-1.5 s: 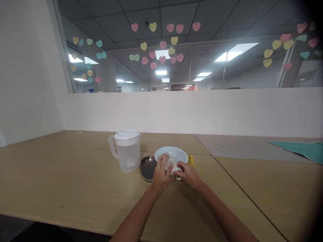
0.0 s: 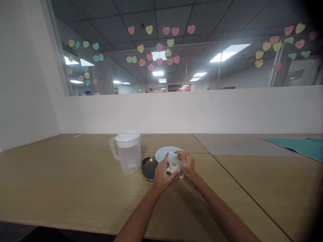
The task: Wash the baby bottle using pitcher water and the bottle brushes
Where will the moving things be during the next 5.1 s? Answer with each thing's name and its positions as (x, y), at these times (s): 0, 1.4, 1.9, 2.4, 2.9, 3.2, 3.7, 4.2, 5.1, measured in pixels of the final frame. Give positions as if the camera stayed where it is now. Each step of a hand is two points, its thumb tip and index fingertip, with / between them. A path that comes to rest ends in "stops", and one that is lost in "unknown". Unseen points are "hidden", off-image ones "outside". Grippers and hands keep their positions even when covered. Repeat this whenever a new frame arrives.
clear bottle cap: (174, 159) (174, 159) (184, 150) (179, 160) hidden hidden hidden hidden hidden
white bottle collar ring: (174, 166) (174, 167) (174, 166) (173, 166) (173, 164) (173, 164) (173, 164) (173, 164) (193, 148)
silicone bottle nipple: (174, 162) (174, 162) (173, 162) (173, 161) (173, 160) (173, 160) (173, 160) (173, 159) (195, 149)
left hand: (179, 172)/(169, 154) (181, 176)/(170, 154) (179, 175)/(171, 155) (178, 172)/(172, 158) (177, 172)/(172, 157) (174, 172)/(171, 157) (177, 172)/(171, 156) (177, 172)/(174, 158) (178, 172)/(172, 156)
right hand: (181, 153)/(175, 154) (175, 155)/(173, 155) (189, 149)/(189, 149) (178, 159)/(177, 157) (177, 156)/(175, 158) (168, 167)/(169, 159) (178, 166)/(174, 150) (175, 169)/(171, 154) (187, 148)/(196, 143)

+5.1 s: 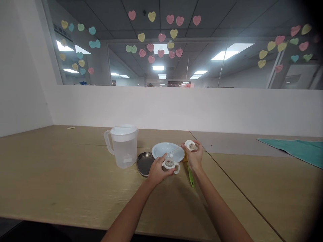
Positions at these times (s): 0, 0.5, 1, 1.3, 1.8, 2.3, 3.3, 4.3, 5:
white bottle collar ring: (190, 145) (179, 154) (178, 153) (182, 151) (182, 150) (184, 149) (181, 150) hidden hidden
silicone bottle nipple: (192, 147) (179, 153) (180, 151) (183, 151) (183, 151) hidden hidden hidden hidden
clear pitcher with white lid: (125, 146) (125, 146) (125, 146) (125, 146) (125, 146) (125, 146) (125, 146) (125, 144) (138, 140)
left hand: (174, 169)/(168, 153) (175, 169)/(168, 153) (174, 169)/(168, 153) (174, 169)/(168, 153) (174, 169)/(168, 153) (174, 169)/(168, 153) (174, 169)/(170, 154) (135, 149)/(114, 148) (141, 151)/(133, 141)
right hand: (184, 145)/(193, 141) (177, 155)/(179, 149) (176, 155)/(179, 149) (179, 153)/(183, 151) (183, 153)/(182, 150) (185, 154)/(179, 149) (181, 154)/(176, 145) (174, 155)/(170, 157) (175, 154)/(179, 165)

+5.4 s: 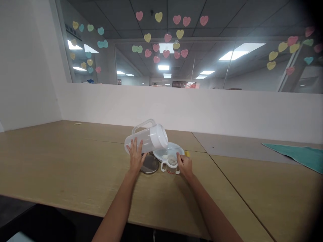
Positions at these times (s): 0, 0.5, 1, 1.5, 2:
clear pitcher with white lid: (147, 140) (146, 142) (149, 140) (154, 144) (130, 136)
left hand: (148, 152)/(143, 141) (146, 151)/(143, 141) (147, 151)/(136, 141) (149, 153)/(143, 145) (138, 147)/(120, 143)

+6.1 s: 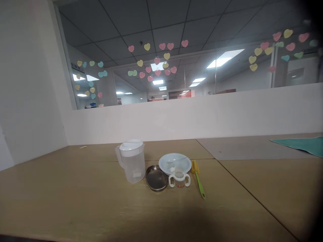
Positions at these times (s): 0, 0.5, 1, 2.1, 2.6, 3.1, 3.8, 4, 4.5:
clear bottle cap: (171, 163) (171, 163) (171, 163) (171, 163) (171, 163) (171, 163) (171, 163) (170, 161) (170, 155)
yellow sponge brush with green handle: (197, 175) (197, 175) hidden (188, 153) (182, 152) (183, 161) (186, 157) stops

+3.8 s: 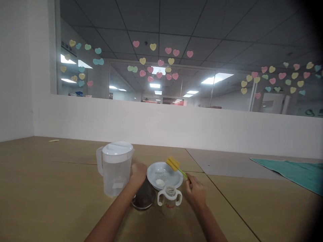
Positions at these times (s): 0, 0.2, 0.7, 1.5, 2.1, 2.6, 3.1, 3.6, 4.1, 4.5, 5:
clear bottle cap: (160, 173) (160, 171) (162, 164) (160, 162) (155, 163) (147, 178) (147, 181) stops
silicone bottle nipple: (167, 180) hidden hidden hidden hidden hidden hidden (162, 175) (159, 160) (159, 159) (158, 155)
yellow sponge brush with green handle: (179, 169) (179, 168) (178, 169) (174, 168) (172, 168) (175, 165) (176, 166) (177, 167) (175, 166) (179, 164) (185, 160)
left hand: (150, 171)/(147, 173) (160, 172)/(159, 169) (162, 168)/(164, 161) (157, 165)/(161, 145) (156, 163)/(154, 150) (145, 184)/(152, 168) (160, 177)/(169, 171) (163, 176)/(165, 175) (160, 161)/(160, 157) (158, 160)/(158, 155) (157, 155)/(155, 151)
right hand: (189, 180)/(186, 174) (190, 180)/(188, 173) (190, 180)/(186, 175) (188, 179)/(183, 172) (189, 178)/(181, 171) (192, 179)/(183, 170) (191, 177)/(183, 169) (191, 177)/(186, 171) (190, 181)/(183, 171) (192, 180)/(186, 170) (195, 177)/(190, 169)

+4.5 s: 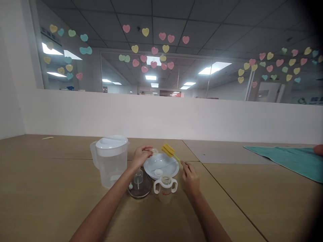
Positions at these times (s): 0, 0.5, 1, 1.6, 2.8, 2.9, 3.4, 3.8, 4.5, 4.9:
white bottle collar ring: (158, 173) (158, 173) (158, 173) (158, 173) (155, 162) (155, 155) (153, 146) (146, 157) (141, 186) hidden
silicone bottle nipple: (154, 152) (152, 148) (141, 184) (140, 183) (140, 189) (140, 189) (140, 189) (140, 189) hidden hidden
yellow sponge brush with green handle: (174, 155) (180, 152) (180, 152) (178, 154) (175, 156) (172, 156) (168, 157) (172, 156) (172, 157) (177, 153)
left hand: (153, 153)/(153, 148) (151, 148)/(150, 144) (139, 181)/(145, 174) (143, 184)/(145, 178) (159, 163)/(156, 164) (158, 153)/(157, 157) (154, 146)/(152, 147) (145, 164)/(149, 157) (145, 190)/(141, 181) unknown
right hand: (186, 170)/(181, 160) (190, 167)/(185, 159) (190, 166)/(187, 160) (189, 167)/(185, 161) (187, 167)/(183, 162) (184, 167)/(179, 162) (180, 171)/(174, 163) (182, 169)/(178, 162) (181, 170)/(177, 163) (186, 167)/(183, 161)

